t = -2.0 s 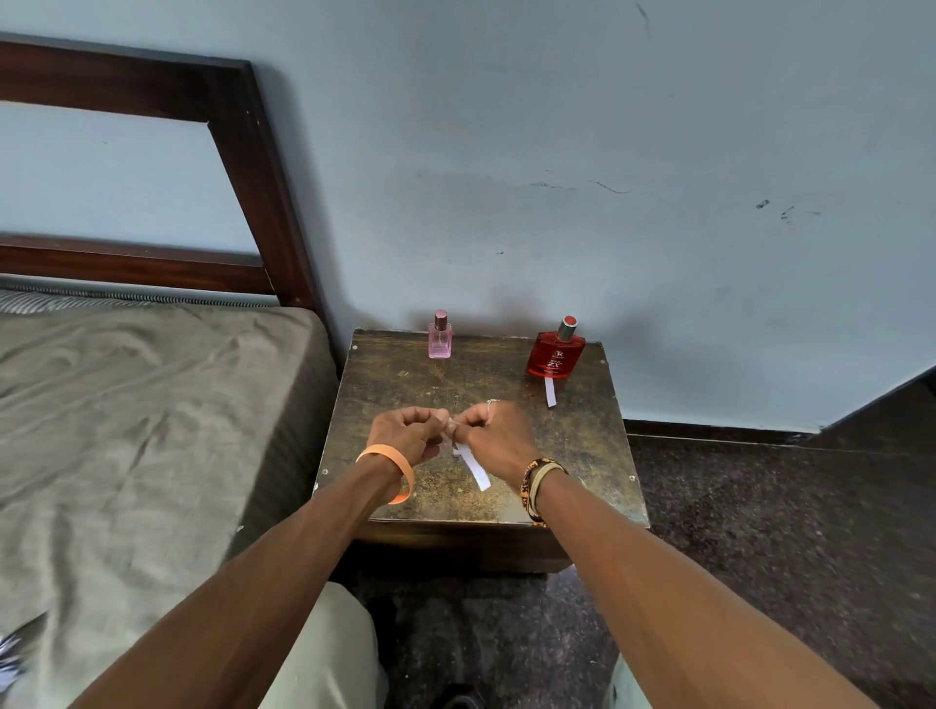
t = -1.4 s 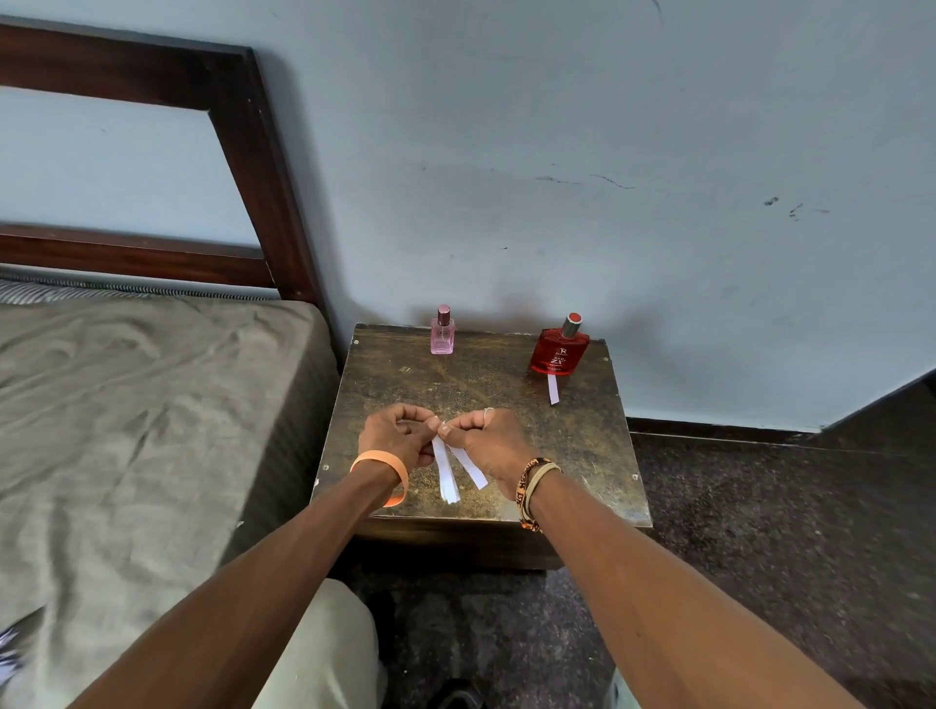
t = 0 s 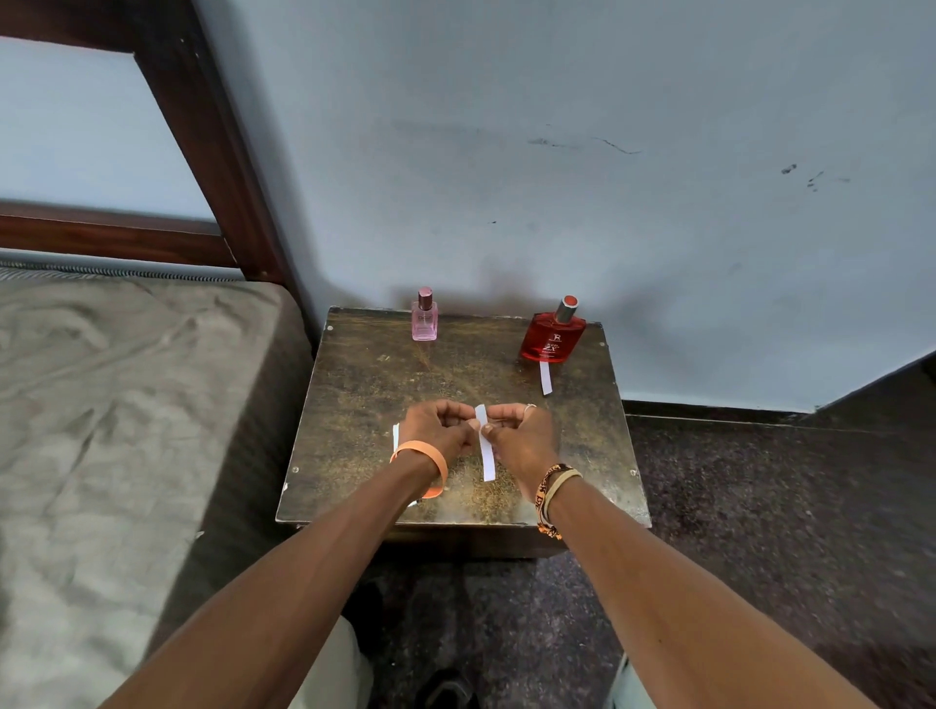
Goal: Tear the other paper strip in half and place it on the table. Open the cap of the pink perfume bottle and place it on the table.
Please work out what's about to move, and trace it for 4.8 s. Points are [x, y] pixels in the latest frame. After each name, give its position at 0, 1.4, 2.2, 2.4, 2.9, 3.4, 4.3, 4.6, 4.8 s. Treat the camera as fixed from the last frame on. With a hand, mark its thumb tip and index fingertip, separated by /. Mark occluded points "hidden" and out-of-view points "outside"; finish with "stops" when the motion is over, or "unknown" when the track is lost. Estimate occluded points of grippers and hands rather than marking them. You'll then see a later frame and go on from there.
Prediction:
pink perfume bottle: [424, 323] [424, 323] [430, 330] [445, 345] [548, 419] [564, 517] [563, 474] [550, 452] [548, 449]
pink perfume cap: [426, 298] [426, 298] [430, 308] [443, 316] [535, 373] [546, 463] [459, 480] stops
left hand: [474, 428]/[473, 422] [436, 387]/[438, 375] [424, 332]/[427, 312] [434, 349]/[444, 324] [537, 395]/[537, 368] [546, 475]/[548, 453] [462, 488]/[463, 482] [471, 501]/[461, 474] [487, 444]/[477, 422]
right hand: [481, 430]/[485, 415] [457, 387]/[461, 371] [425, 328]/[430, 314] [441, 335]/[444, 329] [523, 393]/[533, 378] [522, 496]/[531, 491] [542, 477]/[548, 428] [532, 457]/[543, 414] [536, 454]/[542, 409]

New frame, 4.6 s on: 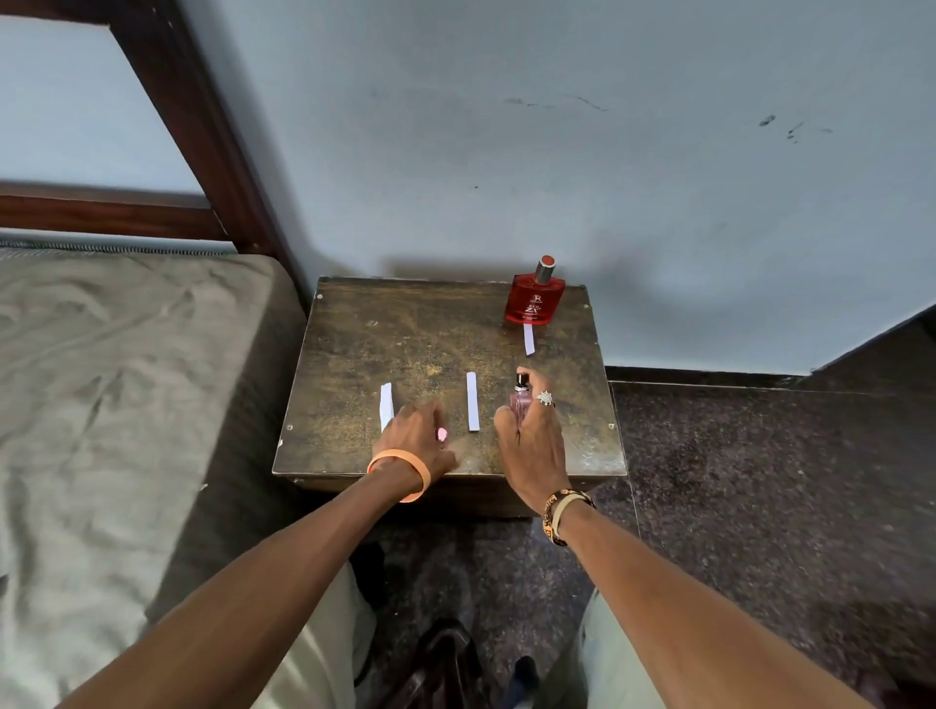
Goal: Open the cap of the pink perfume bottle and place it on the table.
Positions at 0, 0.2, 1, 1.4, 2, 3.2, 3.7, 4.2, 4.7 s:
single white paper strip: [472, 401] [472, 401] [477, 395] [492, 352] [493, 365] [483, 369] [476, 390] [457, 401] [463, 402]
pink perfume bottle: [521, 401] [520, 399] [511, 391] [528, 389] [546, 438] [518, 418] [521, 408] [509, 415] [511, 421]
left hand: [453, 453]/[444, 428] [466, 398]/[457, 378] [482, 385]/[470, 368] [488, 343]/[492, 344] [489, 312]/[481, 310] [482, 339]/[479, 338] [475, 361]/[476, 364] [451, 377]/[452, 377] [464, 382]/[455, 377]
right hand: [507, 408]/[518, 369] [511, 405]/[519, 364] [493, 386]/[506, 345] [501, 382]/[512, 333] [507, 435]/[519, 362] [493, 438]/[517, 360] [492, 419]/[504, 413] [486, 429]/[498, 407] [492, 437]/[502, 399]

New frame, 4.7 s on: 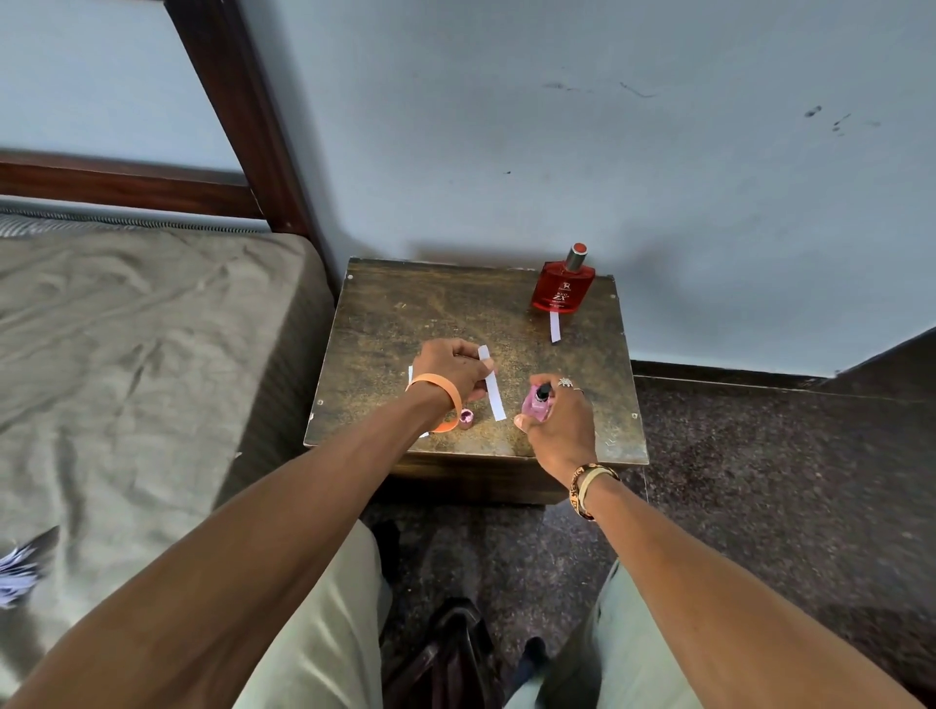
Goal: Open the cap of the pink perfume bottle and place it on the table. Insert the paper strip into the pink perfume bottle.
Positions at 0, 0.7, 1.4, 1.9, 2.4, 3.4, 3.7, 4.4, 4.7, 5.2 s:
single white paper strip: [491, 384] [467, 408] [495, 359] [487, 345] [483, 334] [465, 357] [453, 321] [444, 308] stops
left hand: [493, 364]/[485, 360] [483, 381]/[483, 350] [416, 349]/[421, 300] [429, 346]/[429, 331] [426, 353]/[426, 344] [430, 350]/[430, 342] [432, 321]/[437, 313] [431, 300]/[438, 293] [429, 309]/[437, 299] [468, 423]/[483, 393]
right hand: [517, 420]/[528, 384] [477, 356]/[486, 347] [511, 308]/[506, 323] [498, 319]/[495, 332] [493, 315]/[490, 324] [478, 324]/[478, 328] [459, 294]/[454, 299] [449, 285]/[452, 285] [467, 288]/[467, 283] [498, 354]/[483, 361]

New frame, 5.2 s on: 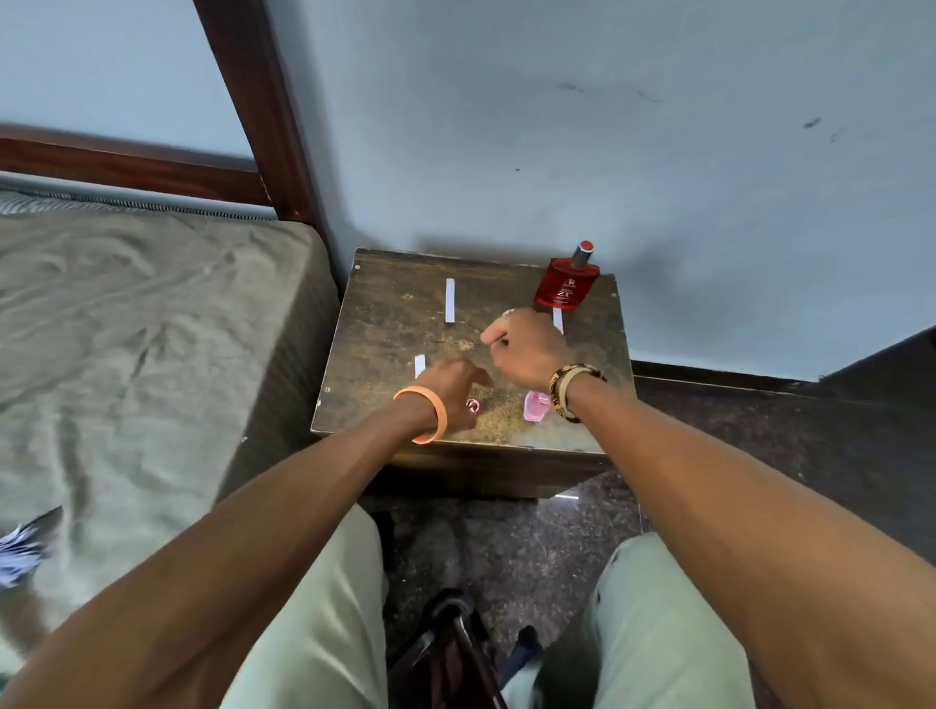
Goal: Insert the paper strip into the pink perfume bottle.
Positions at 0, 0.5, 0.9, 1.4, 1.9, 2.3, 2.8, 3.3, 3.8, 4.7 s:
pink perfume bottle: [537, 406] [537, 406] [537, 406] [548, 401] [547, 401] [542, 404] [543, 404] [545, 402] [544, 403] [469, 296]
pink perfume cap: [472, 406] [481, 359] [541, 363] [549, 385] [547, 382] [547, 383] [544, 384] [546, 383] [543, 385] [475, 274]
left hand: [476, 412]/[490, 384] [488, 365]/[495, 360] [553, 377]/[554, 357] [553, 390]/[572, 375] [558, 395]/[562, 366] [559, 396]/[561, 383] [557, 396]/[559, 387] [555, 398]/[563, 382] [552, 406]/[556, 384] [454, 307]/[462, 277]
right hand: [507, 345]/[491, 352] [532, 353]/[523, 309] [547, 411]/[587, 354] [528, 416]/[546, 417] [530, 411]/[535, 408] [533, 407]/[534, 404] [535, 409]/[534, 411] [530, 414]/[531, 408] [528, 416]/[527, 398] [477, 300]/[471, 285]

